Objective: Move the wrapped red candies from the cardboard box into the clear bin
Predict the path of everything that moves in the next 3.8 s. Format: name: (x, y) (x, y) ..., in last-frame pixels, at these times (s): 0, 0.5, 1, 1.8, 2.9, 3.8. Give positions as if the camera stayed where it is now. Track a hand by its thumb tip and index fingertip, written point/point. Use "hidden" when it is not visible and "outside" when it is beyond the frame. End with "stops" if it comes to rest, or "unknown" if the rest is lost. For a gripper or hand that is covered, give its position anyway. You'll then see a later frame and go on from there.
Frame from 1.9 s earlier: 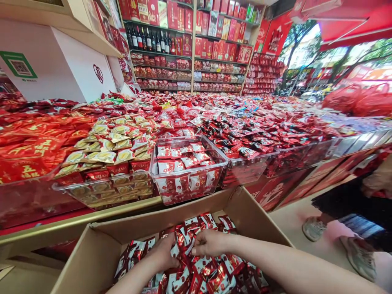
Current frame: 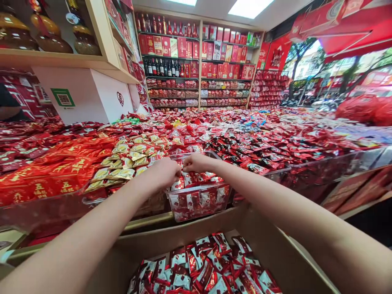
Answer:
red and white wrapped candy: (183, 169) (188, 174) (187, 179) hidden hidden hidden
left hand: (177, 177)/(177, 181) (180, 176)/(178, 181) (185, 172)/(181, 177) (161, 284)/(157, 288) (184, 243)/(185, 261) (197, 256)/(185, 229)
right hand: (185, 170)/(186, 171) (190, 174)/(191, 174) (191, 178)/(191, 176) (205, 285)/(209, 287) (190, 256)/(196, 263) (198, 234)/(204, 244)

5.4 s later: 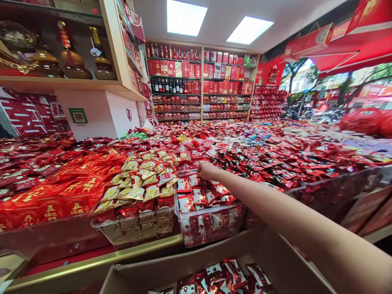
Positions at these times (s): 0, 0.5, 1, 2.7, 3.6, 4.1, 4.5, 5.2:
red and white wrapped candy: hidden hidden hidden (212, 202) (207, 177) hidden hidden hidden
red and white wrapped candy: hidden hidden hidden hidden hidden hidden outside (216, 290)
right hand: (197, 176)/(198, 176) (192, 204)/(190, 206) outside (225, 210)/(221, 211) (213, 180)/(209, 181) outside (215, 281)/outside (223, 287)/(217, 287)

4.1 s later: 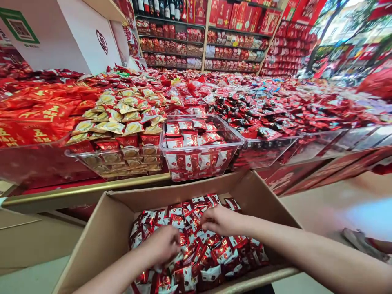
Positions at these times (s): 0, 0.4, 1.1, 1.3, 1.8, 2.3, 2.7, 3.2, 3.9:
red and white wrapped candy: hidden (195, 225) (192, 209) (194, 217) (187, 212) (189, 139) (187, 141) (188, 139) (189, 138)
red and white wrapped candy: hidden hidden hidden hidden hidden (141, 184) (151, 157) (161, 149) (156, 153)
left hand: (178, 248)/(180, 248) (191, 207)/(189, 211) (189, 204)/(195, 209) (192, 209)/(191, 204) (190, 218)/(185, 195) (151, 162)/(159, 158) (171, 144)/(176, 147) (176, 147)/(178, 148) (178, 146)/(180, 149)
right hand: (203, 225)/(203, 228) (192, 204)/(199, 219) (198, 207)/(193, 208) (200, 226)/(186, 211) (196, 204)/(196, 200) (193, 147)/(190, 145) (199, 159)/(193, 152) (199, 159)/(196, 151) (198, 156)/(194, 151)

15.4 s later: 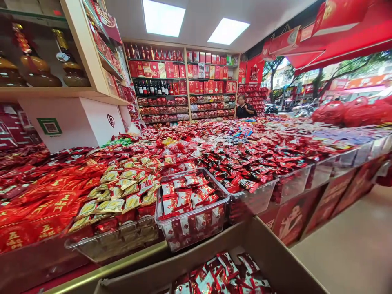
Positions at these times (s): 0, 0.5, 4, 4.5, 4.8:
red and white wrapped candy: hidden outside (170, 207) (172, 203) (172, 203)

